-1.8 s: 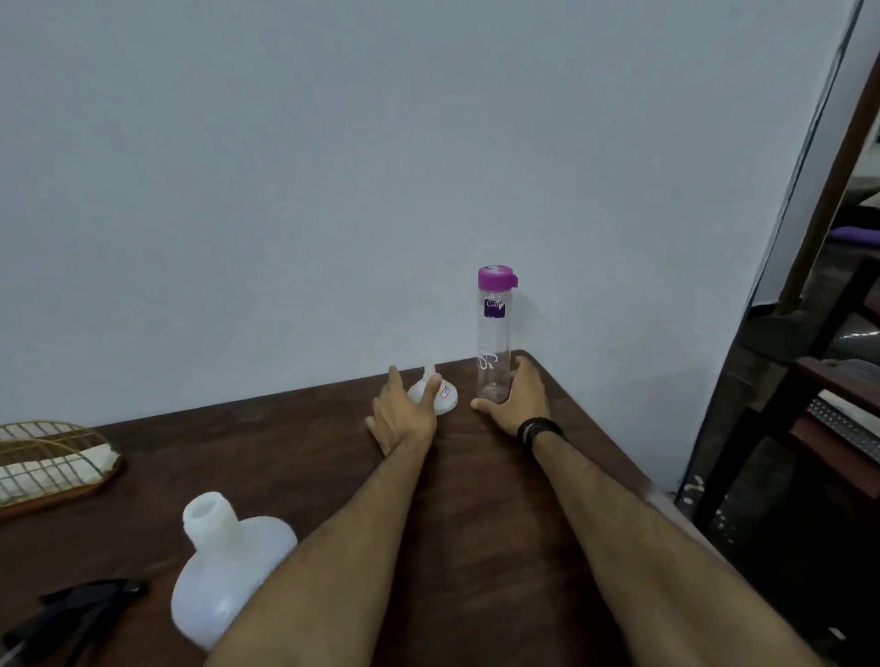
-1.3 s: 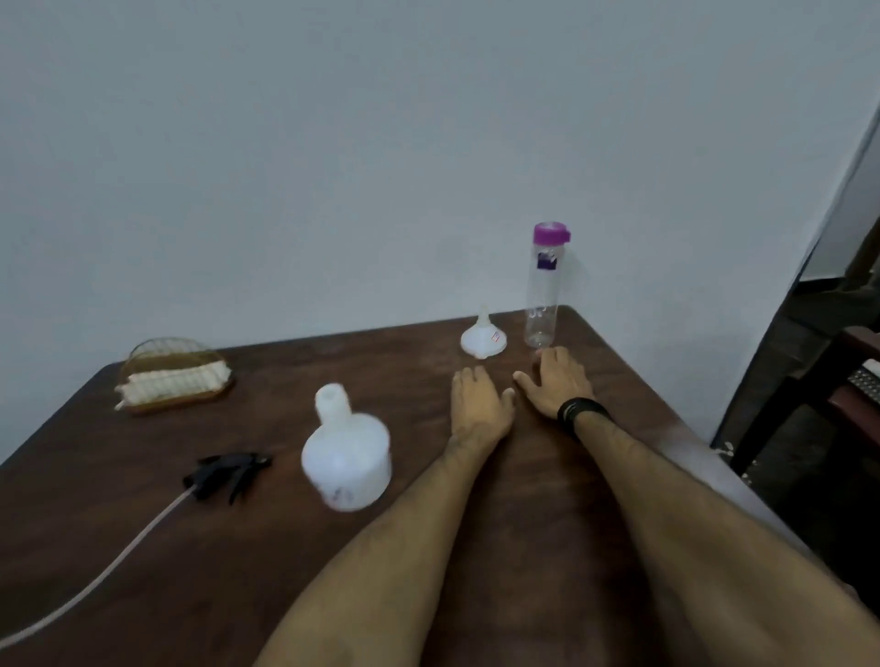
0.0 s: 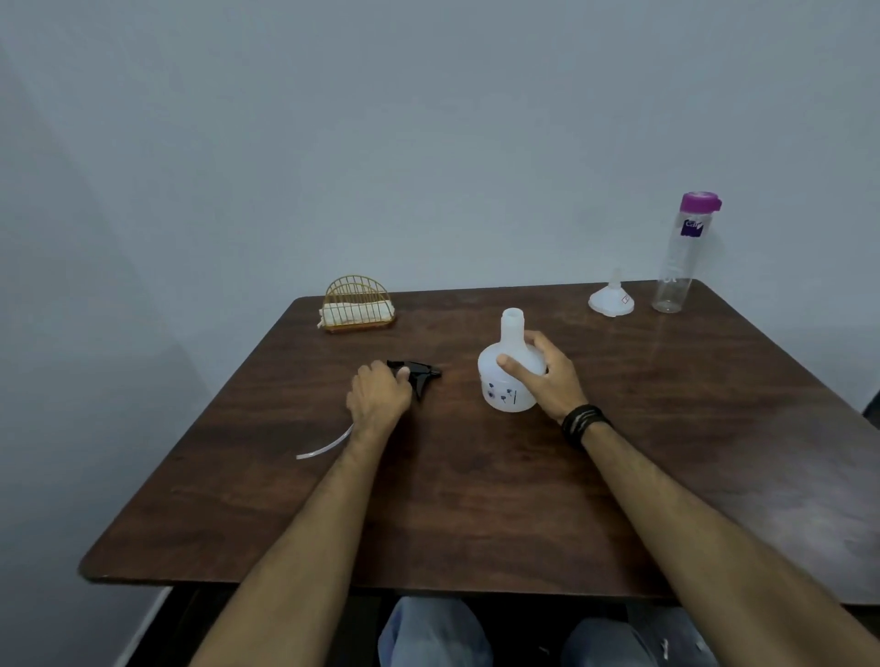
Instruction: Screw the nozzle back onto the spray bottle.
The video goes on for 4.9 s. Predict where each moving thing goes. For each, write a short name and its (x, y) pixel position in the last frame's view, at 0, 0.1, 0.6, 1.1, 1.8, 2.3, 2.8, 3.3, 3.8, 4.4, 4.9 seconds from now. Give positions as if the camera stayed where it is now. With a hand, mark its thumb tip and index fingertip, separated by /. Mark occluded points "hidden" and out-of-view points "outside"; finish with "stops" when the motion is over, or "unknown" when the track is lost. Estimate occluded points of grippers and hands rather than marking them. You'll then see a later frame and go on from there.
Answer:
black spray nozzle with tube: (413, 374) (418, 371) (447, 178) (459, 133) (532, 269) (534, 285) (522, 296) (525, 297) (531, 300) (533, 301) (518, 294)
left hand: (404, 366)/(381, 372) (408, 362)/(391, 371) (438, 200)/(450, 208) (451, 159)/(466, 165) (525, 285)/(521, 273) (534, 306)/(517, 298) (515, 313)/(521, 300) (522, 314)/(525, 306) (518, 316)/(520, 310) (519, 317)/(517, 317) (532, 356)/(511, 324)
right hand: (498, 357)/(513, 339) (502, 357)/(514, 340) (502, 359)/(513, 339) (501, 359)/(512, 338) (506, 356)/(513, 336) (504, 361)/(514, 337) (506, 357)/(511, 336) (505, 359)/(513, 340) (515, 354)/(516, 352) (517, 353)/(513, 342) (546, 352)/(568, 317)

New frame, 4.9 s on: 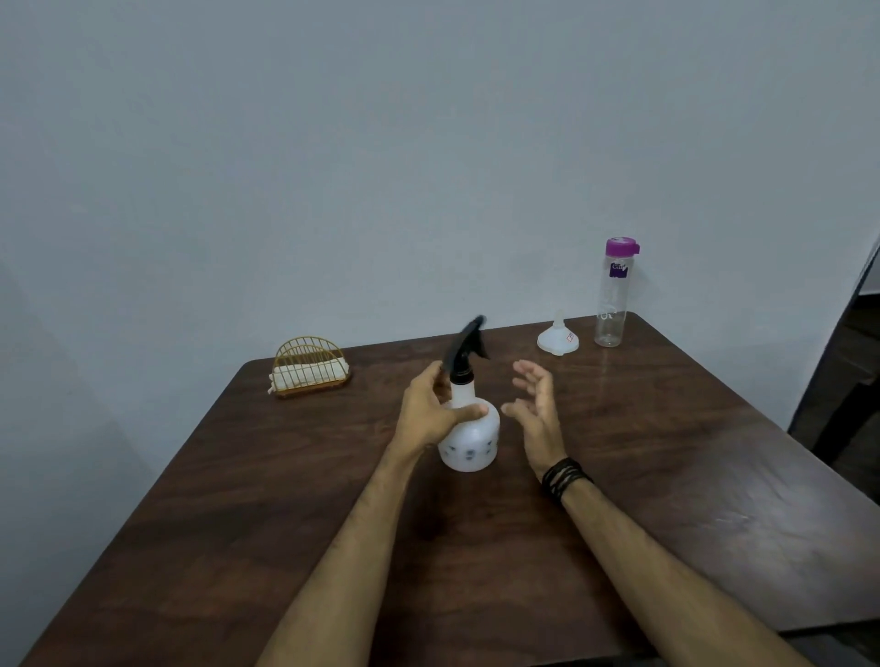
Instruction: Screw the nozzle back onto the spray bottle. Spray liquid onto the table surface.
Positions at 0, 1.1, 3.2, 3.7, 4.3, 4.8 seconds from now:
white spray bottle body: (467, 430) (542, 466) (619, 510) (562, 493) (366, 485) (229, 489)
black spray nozzle with tube: (466, 347) (487, 375) (529, 427) (474, 420) (305, 392) (166, 419)
left hand: (485, 408)/(463, 376) (541, 429)/(540, 445) (601, 463)/(596, 474) unknown
right hand: (498, 403)/(515, 366) (464, 397)/(473, 403) (530, 437)/(534, 448) (480, 432)/(479, 443) (322, 414)/(337, 426) (278, 454)/(291, 442)

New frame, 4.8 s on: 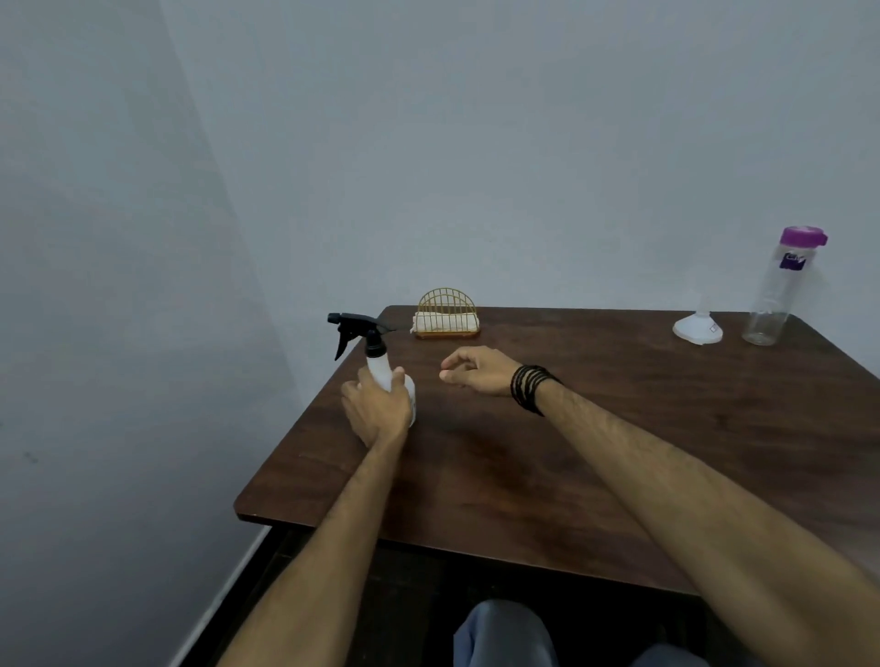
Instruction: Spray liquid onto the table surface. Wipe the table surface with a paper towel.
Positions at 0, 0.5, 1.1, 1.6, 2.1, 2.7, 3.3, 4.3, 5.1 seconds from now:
white paper towel: hidden hidden hidden (451, 321) (455, 312) (469, 305) (512, 309) (577, 402) (563, 387)
left hand: (398, 368)/(367, 372) (487, 374)/(467, 347) (489, 365)/(460, 349) (484, 364)/(459, 348) (484, 364)/(459, 348) (484, 364)/(459, 349) (485, 364)/(458, 351) (502, 377)/(482, 364) (503, 377)/(483, 364)
right hand: (438, 373)/(443, 369) (493, 361)/(493, 355) (491, 306)/(485, 307) (469, 320)/(472, 318) (474, 300)/(475, 304) (468, 281)/(471, 297) (511, 271)/(518, 287) (551, 407)/(565, 398) (571, 387)/(564, 377)

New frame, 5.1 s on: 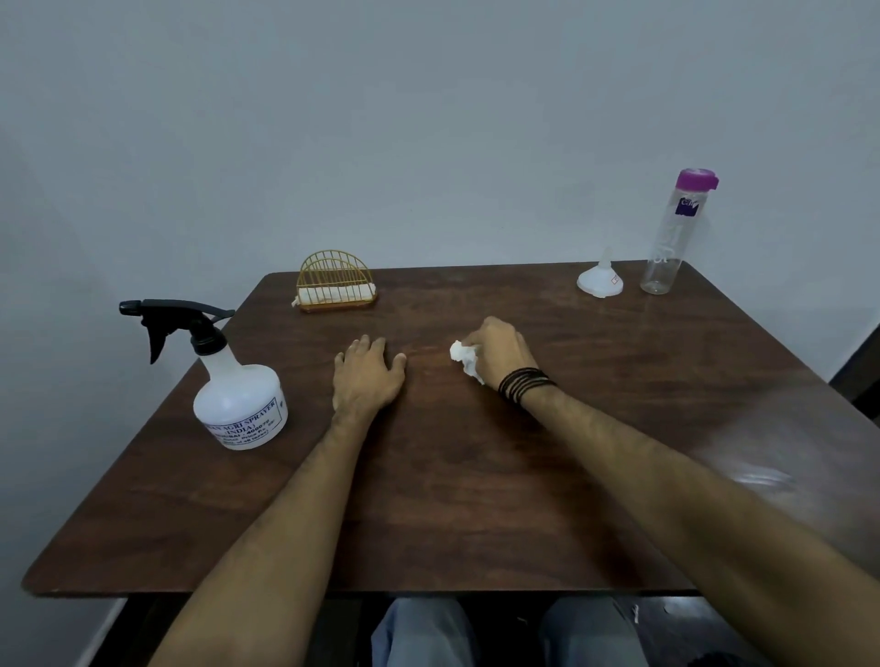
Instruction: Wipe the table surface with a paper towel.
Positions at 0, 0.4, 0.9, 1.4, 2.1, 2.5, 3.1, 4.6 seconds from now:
white paper towel: (467, 359) (439, 361) (421, 377) (419, 366) (530, 358) (456, 363) (492, 371) (449, 323)
right hand: (476, 358)/(468, 346) (451, 360)/(437, 357) (438, 372)/(421, 372) (421, 363)/(411, 366) (538, 357)/(528, 356) (457, 360)/(451, 358) (488, 354)/(478, 356) (454, 320)/(444, 317)

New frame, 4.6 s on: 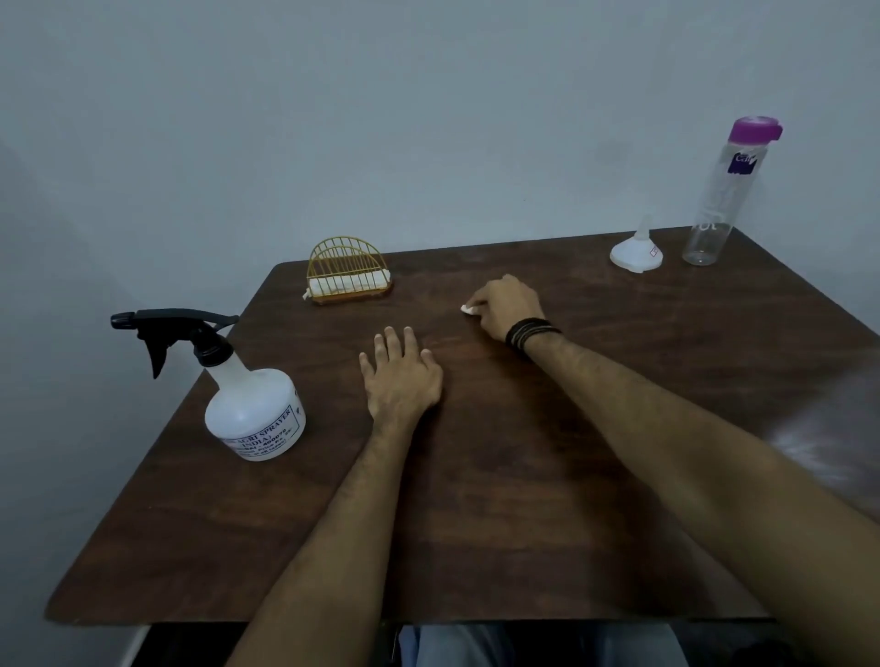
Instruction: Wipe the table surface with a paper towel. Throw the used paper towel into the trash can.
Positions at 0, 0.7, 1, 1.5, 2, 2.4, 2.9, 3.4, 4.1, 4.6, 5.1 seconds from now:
white paper towel: (472, 309) (547, 369) (483, 425) (633, 333) (575, 331) (495, 323) (621, 331) (469, 318) (550, 352) (712, 395) outside
left hand: (424, 350)/(404, 327) (436, 352)/(410, 330) (450, 355)/(440, 329) (478, 370)/(456, 339) (510, 355)/(488, 327) (507, 350)/(482, 320) (510, 350)/(480, 323) (424, 367)/(401, 343) (464, 375)/(428, 350) (652, 423)/(612, 376) outside
right hand: (476, 307)/(465, 303) (538, 373)/(534, 374) (475, 427)/(469, 427) (639, 336)/(627, 326) (579, 330)/(566, 331) (495, 322)/(486, 326) (625, 333)/(614, 336) (466, 320)/(465, 314) (551, 348)/(535, 333) (714, 399)/(710, 363) outside

